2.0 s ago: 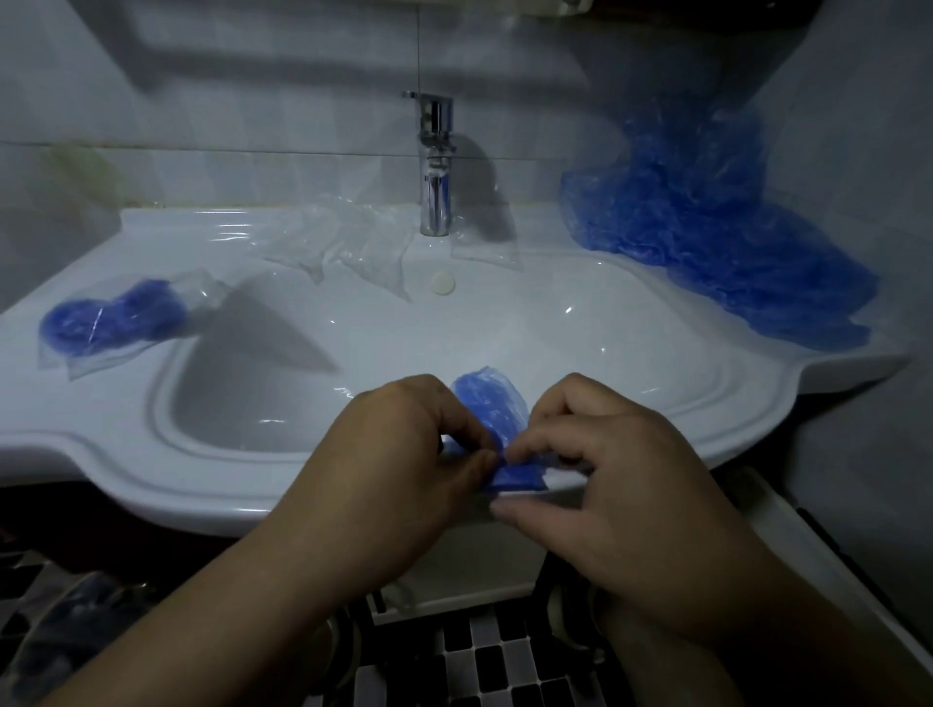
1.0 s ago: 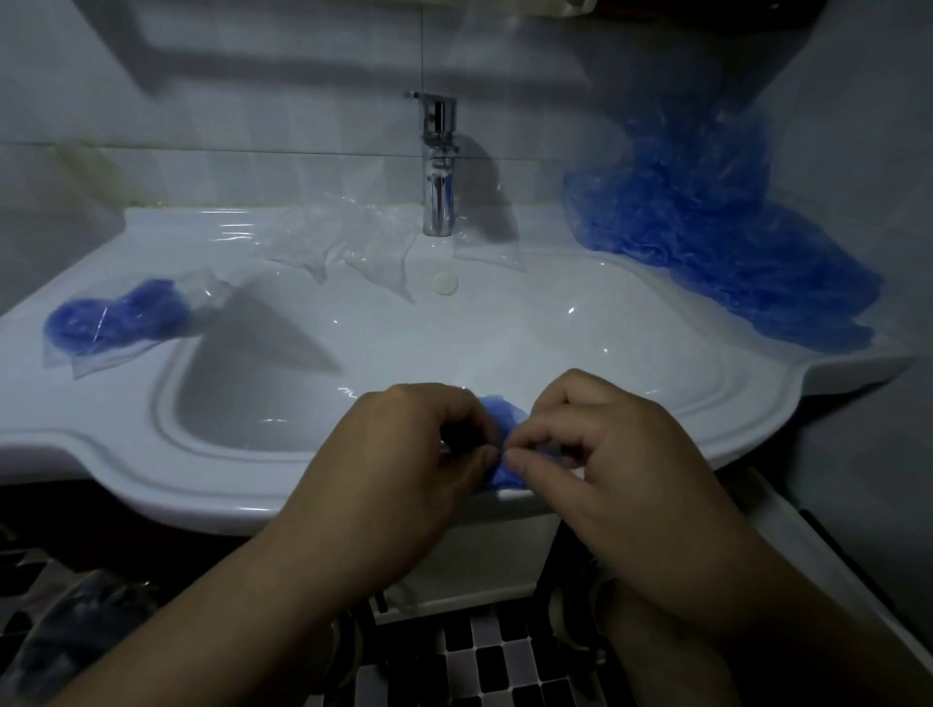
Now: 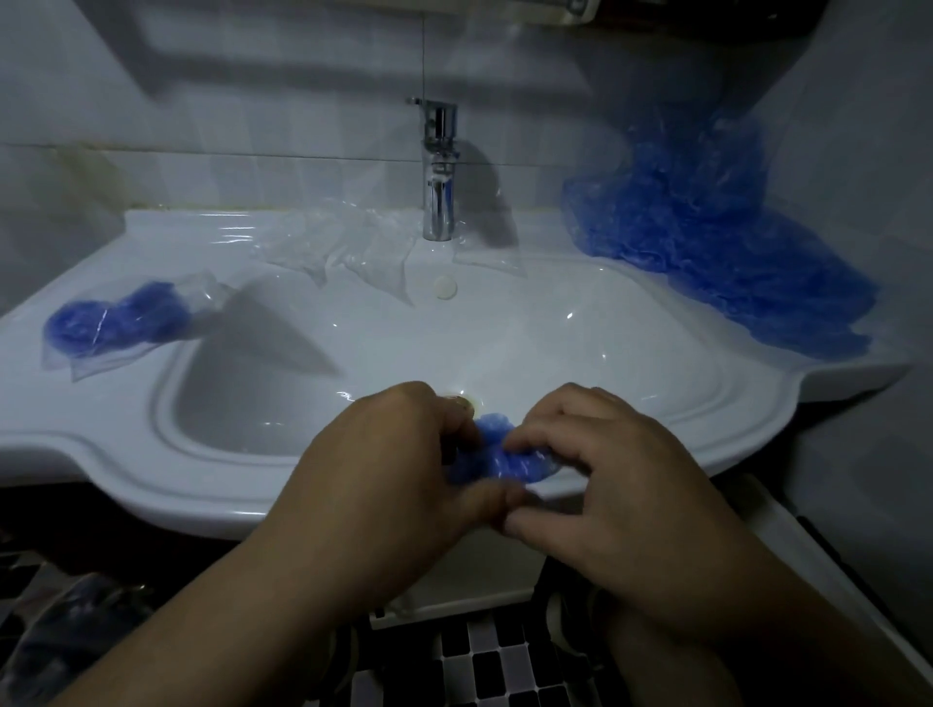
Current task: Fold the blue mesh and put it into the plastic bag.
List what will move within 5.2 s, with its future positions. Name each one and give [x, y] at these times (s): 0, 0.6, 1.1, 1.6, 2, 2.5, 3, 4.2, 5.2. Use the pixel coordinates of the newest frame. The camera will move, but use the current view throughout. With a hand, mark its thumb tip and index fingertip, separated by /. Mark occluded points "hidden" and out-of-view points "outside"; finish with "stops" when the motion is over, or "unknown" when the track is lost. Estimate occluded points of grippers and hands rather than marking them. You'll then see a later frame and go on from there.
blue plastic mesh cover: [499, 458] [500, 461] [481, 471] [434, 372] [451, 339] [511, 403] [515, 392] [437, 365] [469, 437]
clear zip bag with blue contents: [128, 322] [128, 322] [128, 322] [155, 318] [222, 279] [375, 355] [404, 390] [390, 350] [435, 445]
left hand: [534, 482]/[484, 454] [502, 429]/[452, 461] [459, 411]/[450, 420] [216, 331]/[193, 319] [284, 328]/[245, 307] [420, 404]/[421, 298] [464, 440]/[464, 353] [434, 325]/[460, 312] [440, 334]/[454, 336]
right hand: [490, 509]/[491, 458] [494, 442]/[492, 415] [460, 513]/[460, 450] [436, 369]/[436, 388] [452, 342]/[444, 343] [489, 406]/[498, 421] [485, 397]/[487, 383] [468, 406]/[434, 335] [560, 316]/[546, 296]

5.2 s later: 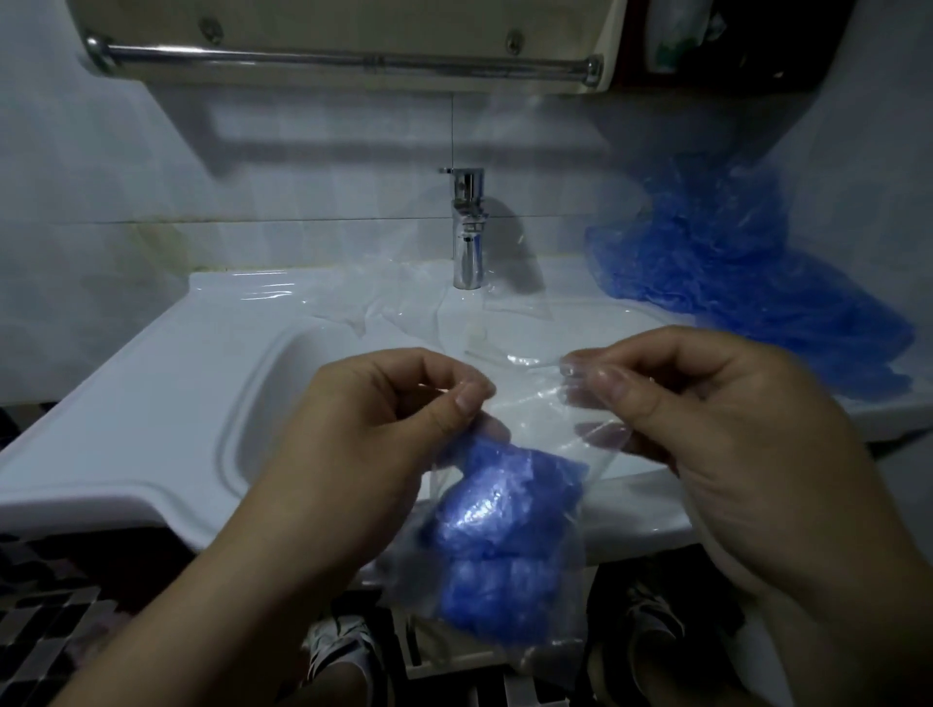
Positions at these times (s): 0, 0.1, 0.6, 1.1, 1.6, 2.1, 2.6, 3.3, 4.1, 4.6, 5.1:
blue plastic mesh cover: [513, 491] [520, 505] [520, 517] [529, 520] [528, 554] [526, 563] [513, 517] [472, 448] [239, 319] hidden hidden
clear zip bag with blue contents: [503, 518] [509, 519] [512, 536] [528, 538] [523, 579] [514, 584] [503, 535] [472, 468] [247, 339] [243, 359] [221, 346]
left hand: [484, 396]/[496, 396] [485, 418]/[495, 412] [483, 405]/[493, 425] [470, 413]/[487, 432] [519, 437]/[523, 455] [516, 439]/[521, 456] [461, 407]/[469, 421] [395, 366]/[413, 384] [232, 334]/[217, 325] [235, 285]/[188, 272] [611, 360]/[582, 300]
right hand: [593, 380]/[580, 362] [575, 413]/[562, 403] [573, 417]/[561, 423] [565, 428]/[569, 406] [516, 432]/[513, 385] [520, 443]/[508, 402] [581, 438]/[565, 393] [566, 447]/[551, 410] [467, 405]/[476, 375] [498, 383]/[507, 352] [795, 352]/[797, 351]

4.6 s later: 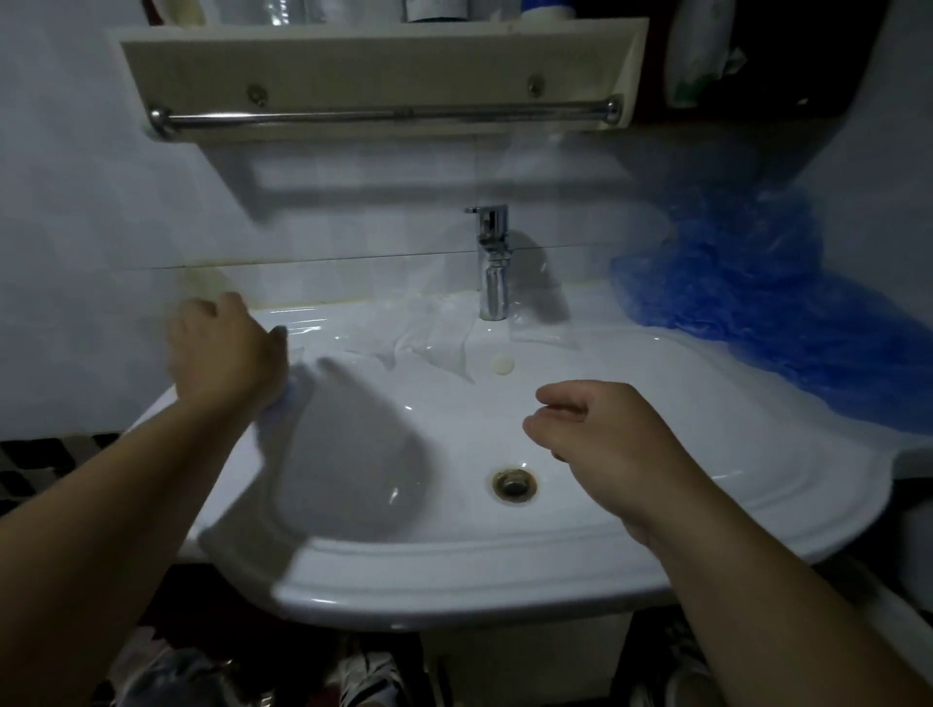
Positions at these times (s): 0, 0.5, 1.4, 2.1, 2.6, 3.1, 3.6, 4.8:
clear zip bag with blue contents: [281, 394] [260, 381] stops
blue plastic mesh cover: hidden [806, 231] [802, 227] [871, 171] [720, 341] [678, 465] [690, 497] [695, 476]
left hand: [277, 328]/[235, 316] [643, 397]/[611, 336] [646, 381]/[630, 323] [649, 343]/[636, 302] [589, 344]/[617, 384] [596, 471]/[598, 422] [560, 494]/[556, 442] [546, 447]/[510, 400]
right hand: [530, 422]/[537, 388] [840, 383]/[842, 381] [816, 318]/[807, 315] [893, 248]/[879, 242] [713, 418]/[709, 411] [683, 442]/[624, 444] [711, 461]/[683, 435] [735, 452]/[726, 408]

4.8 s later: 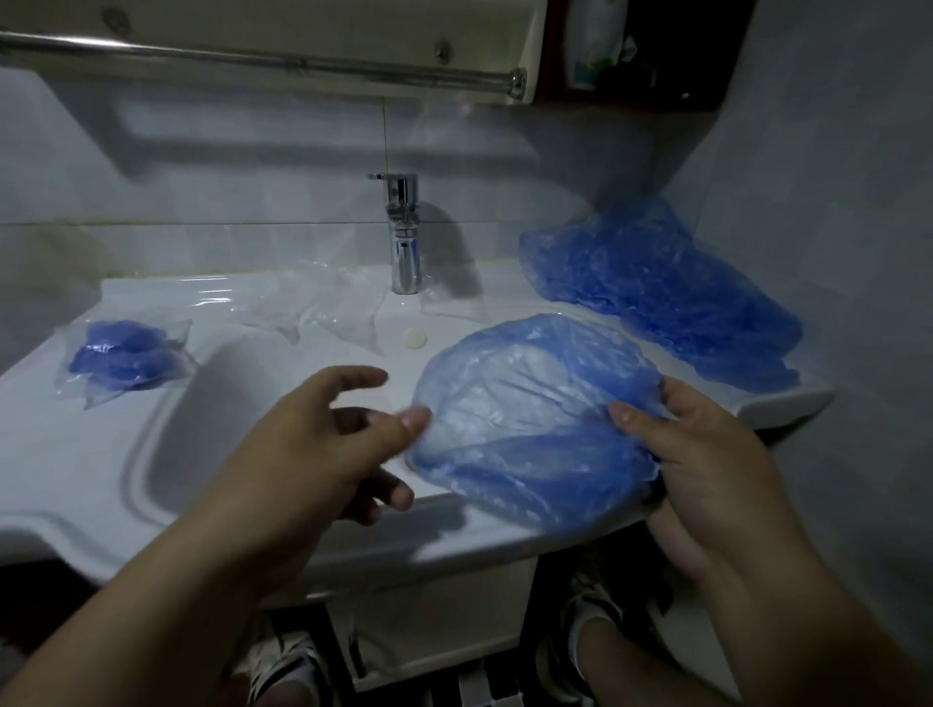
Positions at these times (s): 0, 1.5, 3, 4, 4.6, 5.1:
blue plastic mesh cover: [536, 420] [466, 477] [478, 502] [508, 515] [473, 497] [451, 508]
left hand: [425, 408]/[399, 366] [394, 459]/[378, 409] [496, 590]/[460, 529] [455, 595]/[462, 538] [388, 505]/[402, 490] [353, 453]/[354, 397]
right hand: [604, 409]/[600, 369] [567, 431]/[553, 387] [440, 495]/[438, 493] [567, 533]/[514, 462] [557, 457]/[538, 451] [539, 435]/[532, 398]

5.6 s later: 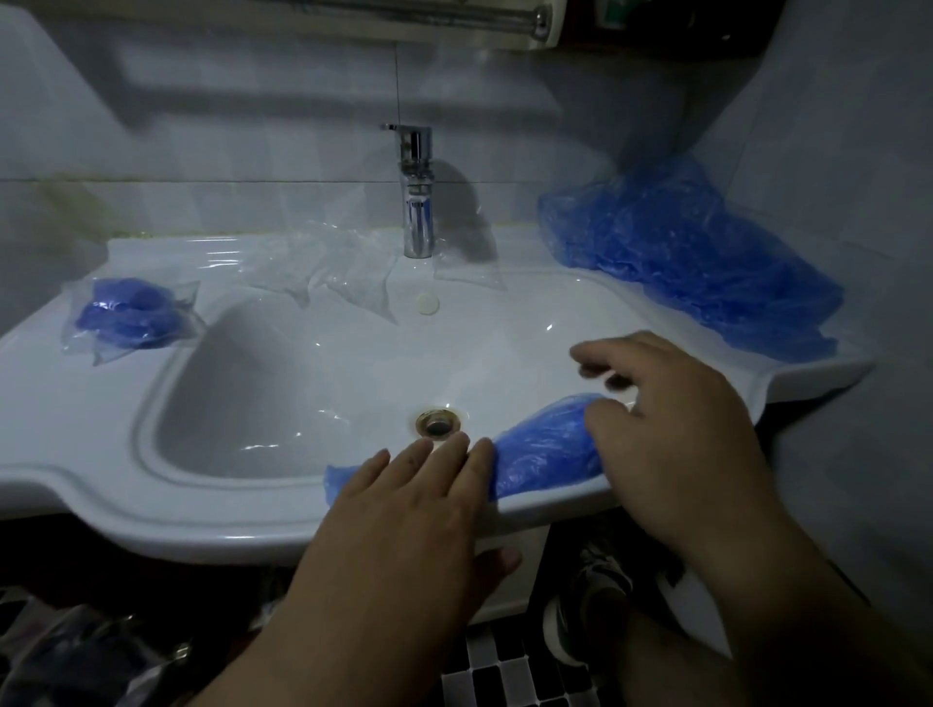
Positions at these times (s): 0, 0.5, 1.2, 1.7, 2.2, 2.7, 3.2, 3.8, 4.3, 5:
blue plastic mesh cover: [503, 462] [483, 475] [505, 468] [494, 461] [477, 461] [466, 464] [580, 442] [479, 471] [499, 471] [483, 501]
left hand: [537, 532]/[511, 405] [494, 556]/[455, 415] [494, 536]/[479, 522] [456, 469]/[450, 458] [416, 437]/[404, 433] [382, 424]/[390, 382] [520, 554]/[497, 409] [477, 563]/[433, 418] [479, 539]/[490, 470] [454, 495]/[494, 483]
right hand: [590, 387]/[563, 334] [488, 501]/[485, 411] [536, 510]/[503, 404] [564, 444]/[546, 432] [534, 420]/[522, 410] [541, 432]/[511, 429] [436, 497]/[425, 432] [491, 538]/[508, 418] [550, 458]/[510, 399] [525, 537]/[493, 510]

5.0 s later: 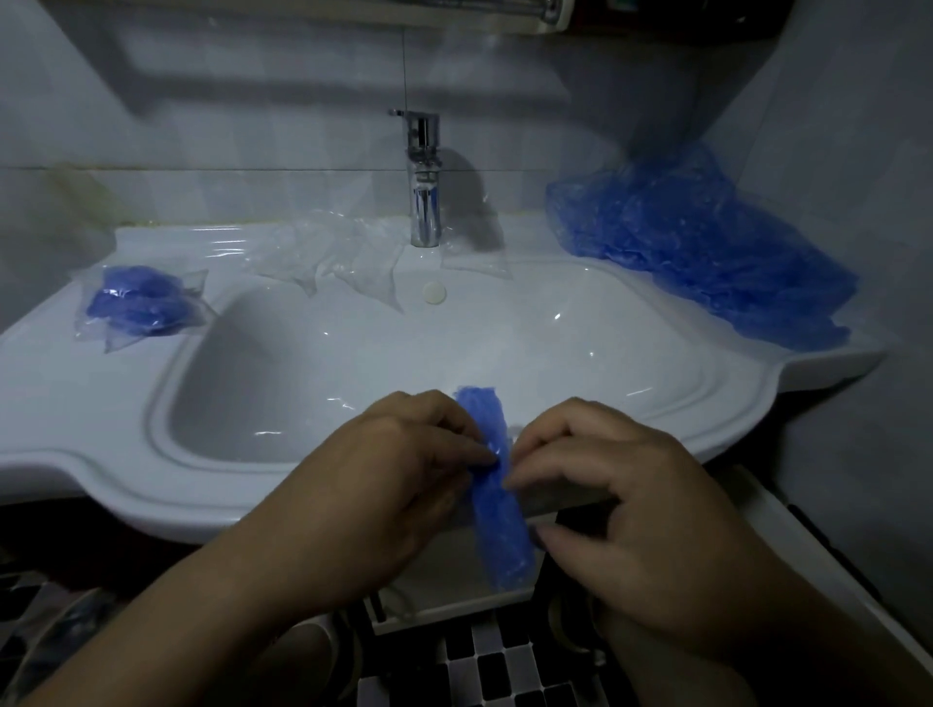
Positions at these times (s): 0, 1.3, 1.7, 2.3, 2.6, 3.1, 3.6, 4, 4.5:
blue plastic mesh cover: [494, 485] [484, 440] [485, 436] [489, 437] [487, 436] [483, 436] [477, 436] [488, 444] [481, 440]
left hand: [465, 480]/[505, 468] [465, 494]/[488, 499] [480, 459]/[466, 447] [467, 468]/[496, 447] [465, 467]/[497, 436] [457, 475]/[499, 478] [490, 438]/[472, 471] [486, 445]/[478, 434] [507, 453]/[489, 461]
right hand: [536, 522]/[504, 495] [504, 493]/[511, 504] [487, 464]/[499, 465] [504, 476]/[506, 496] [500, 465]/[507, 468] [504, 496]/[496, 490] [488, 464]/[499, 459] [483, 499]/[477, 460] [505, 471]/[514, 495]

